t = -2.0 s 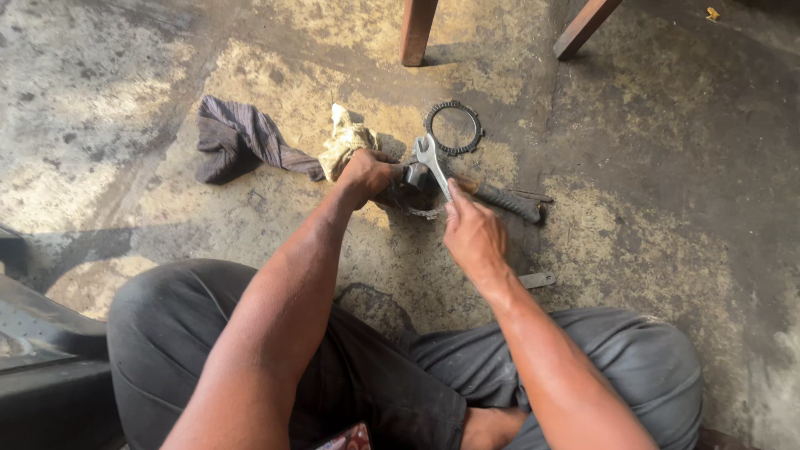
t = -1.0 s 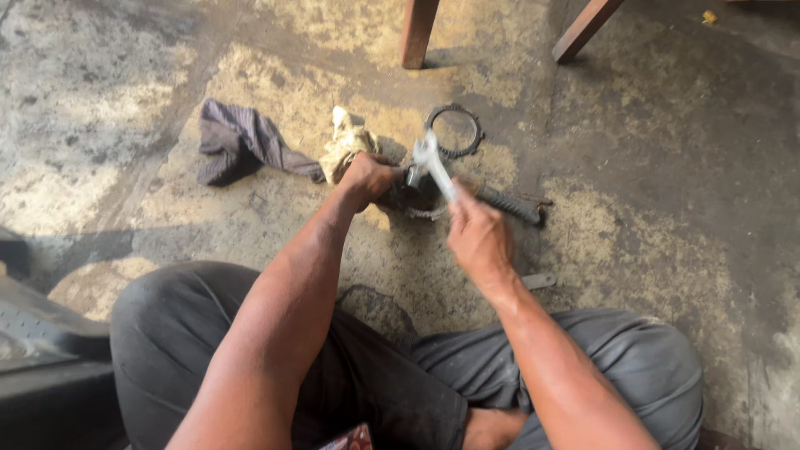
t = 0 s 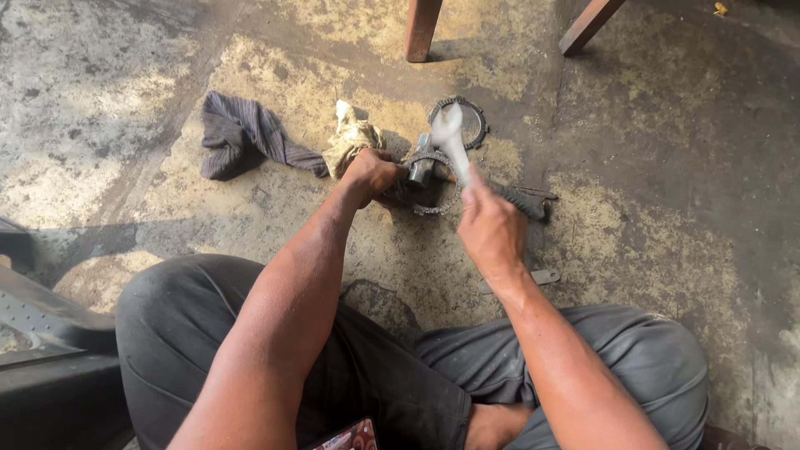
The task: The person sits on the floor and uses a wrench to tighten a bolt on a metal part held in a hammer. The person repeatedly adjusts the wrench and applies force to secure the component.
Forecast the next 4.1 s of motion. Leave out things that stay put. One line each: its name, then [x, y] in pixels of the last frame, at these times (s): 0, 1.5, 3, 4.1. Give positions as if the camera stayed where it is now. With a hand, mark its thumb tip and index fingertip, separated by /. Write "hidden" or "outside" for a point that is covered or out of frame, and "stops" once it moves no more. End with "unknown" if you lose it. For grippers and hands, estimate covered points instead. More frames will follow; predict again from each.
silver open-end wrench: [459, 156] [517, 148] [465, 155] [457, 159]
toothed metal clutch ring: [429, 184] [456, 137] [412, 161] [413, 148]
left hand: [404, 177]/[403, 169] [427, 142]/[434, 141] [387, 158]/[381, 149] [392, 157]/[377, 142]
right hand: [470, 197]/[478, 171] [511, 169]/[510, 165] [466, 190]/[473, 164] [468, 192]/[469, 171]

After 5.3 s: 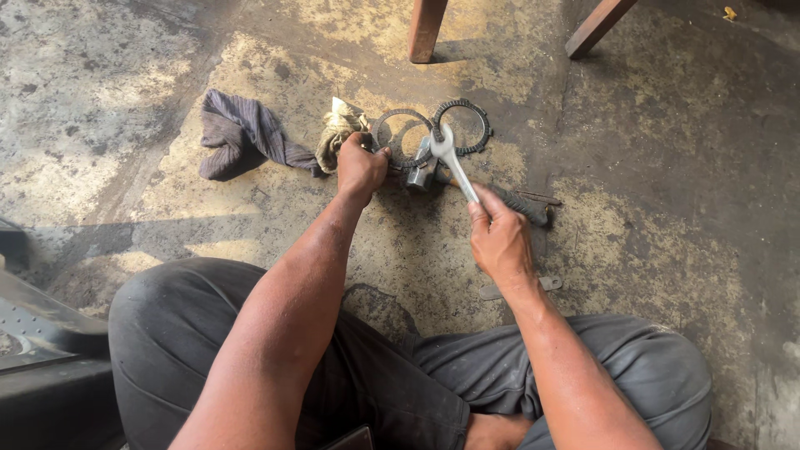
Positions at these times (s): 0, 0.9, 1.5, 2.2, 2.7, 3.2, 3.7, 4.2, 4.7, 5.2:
silver open-end wrench: [456, 170] [480, 149] [471, 149] [479, 143] [451, 171] [475, 148] [446, 172] [466, 160] [476, 158] [453, 176]
right hand: [474, 205]/[474, 182] [483, 199]/[494, 175] [478, 194]/[484, 168] [482, 192]/[492, 162] [469, 201]/[474, 177] [478, 196]/[490, 167] [463, 205]/[466, 177] [474, 201]/[482, 173] [489, 191]/[494, 169] [466, 208]/[471, 179]

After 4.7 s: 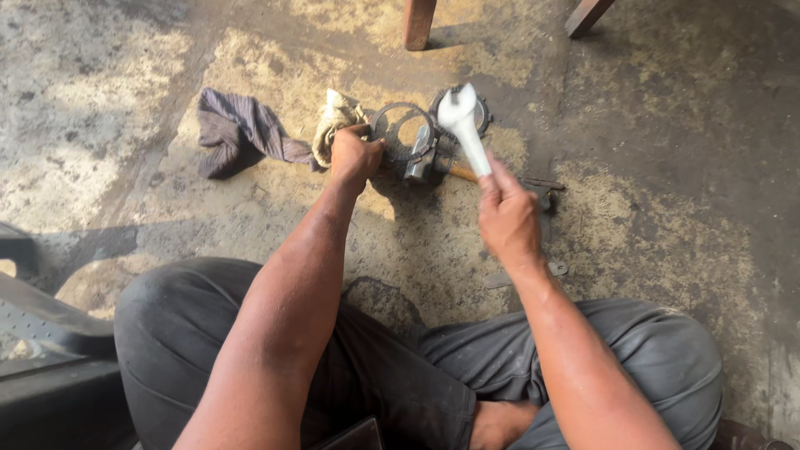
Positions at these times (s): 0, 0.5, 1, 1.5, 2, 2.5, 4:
silver open-end wrench: [472, 148] [449, 166] [462, 140] [446, 165] [469, 137] [450, 159] [447, 164]
right hand: [486, 180]/[491, 157] [464, 198]/[468, 169] [471, 181]/[477, 151] [461, 194]/[464, 167] [476, 183]/[485, 152] [470, 190]/[472, 168] [464, 193]/[468, 169]

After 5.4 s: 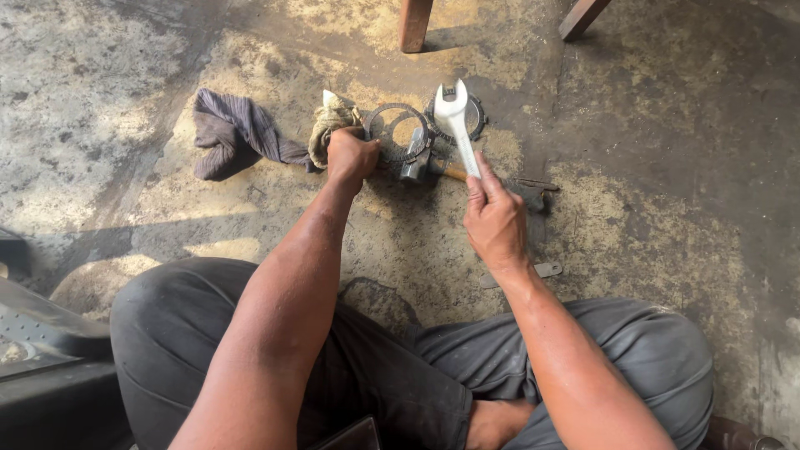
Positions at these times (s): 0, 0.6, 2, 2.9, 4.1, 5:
silver open-end wrench: [464, 144] [457, 155] [451, 154] [465, 135] [450, 147] [439, 165]
left hand: [376, 144]/[359, 134] [377, 142]/[360, 132] [414, 178]/[380, 102] [413, 175]/[371, 102] [413, 171]/[370, 111] [417, 171]/[369, 119]
right hand: [469, 181]/[477, 153] [467, 191]/[476, 163] [472, 188]/[474, 170] [474, 177]/[482, 153] [466, 184]/[470, 159] [454, 197]/[456, 170]

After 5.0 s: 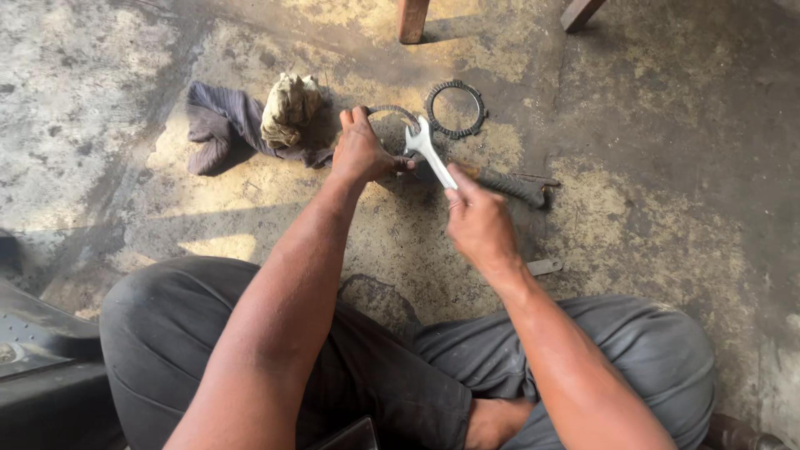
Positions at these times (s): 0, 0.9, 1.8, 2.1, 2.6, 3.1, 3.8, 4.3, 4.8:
silver open-end wrench: [435, 161] [453, 142] [453, 136] [441, 145] [437, 164] [439, 160] [452, 148] [455, 127] [445, 154]
left hand: [413, 168]/[364, 114] [415, 170]/[357, 123] [412, 167]/[355, 128] [415, 167]/[354, 126] [420, 166]/[355, 125] [407, 176]/[345, 88] [408, 182]/[360, 102] stops
right hand: [450, 194]/[452, 166] [459, 190]/[472, 153] [464, 180]/[470, 146] [459, 187]/[461, 157] [454, 189]/[455, 160] [453, 191]/[453, 163] [467, 185]/[468, 154] [470, 174]/[476, 141] [462, 191]/[467, 157]

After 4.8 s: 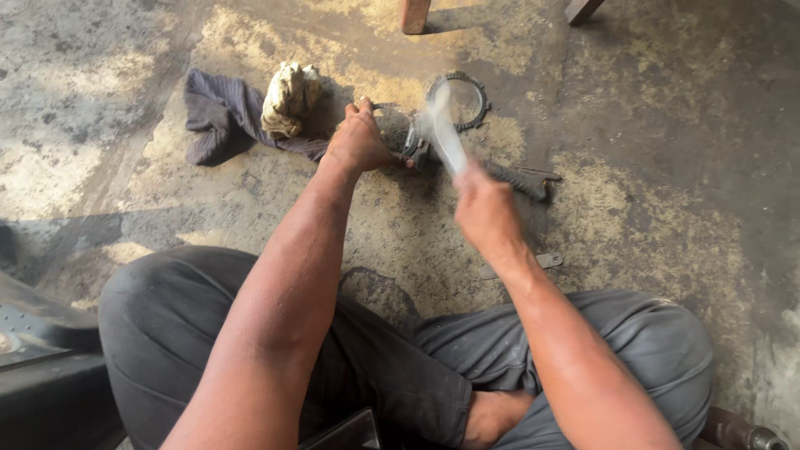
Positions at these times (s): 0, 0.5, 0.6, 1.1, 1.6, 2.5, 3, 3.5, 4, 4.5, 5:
silver open-end wrench: [449, 146] [454, 133] [464, 117] [438, 157] [461, 124] [443, 154] [455, 134] [438, 157] stops
left hand: [412, 171]/[359, 95] [412, 169]/[356, 96] [411, 172]/[356, 100] [413, 169]/[356, 95] [412, 173]/[353, 101] [420, 165]/[352, 109] [421, 167]/[345, 110] [411, 177]/[370, 93] [407, 176]/[373, 98] stops
right hand: [465, 183]/[471, 149] [469, 173]/[476, 143] [472, 168]/[482, 133] [459, 185]/[461, 156] [467, 169]/[477, 134] [458, 189]/[462, 161] [463, 180]/[471, 144] [449, 193]/[454, 162] [449, 191]/[454, 159] [454, 203]/[455, 162] [449, 184]/[449, 141]

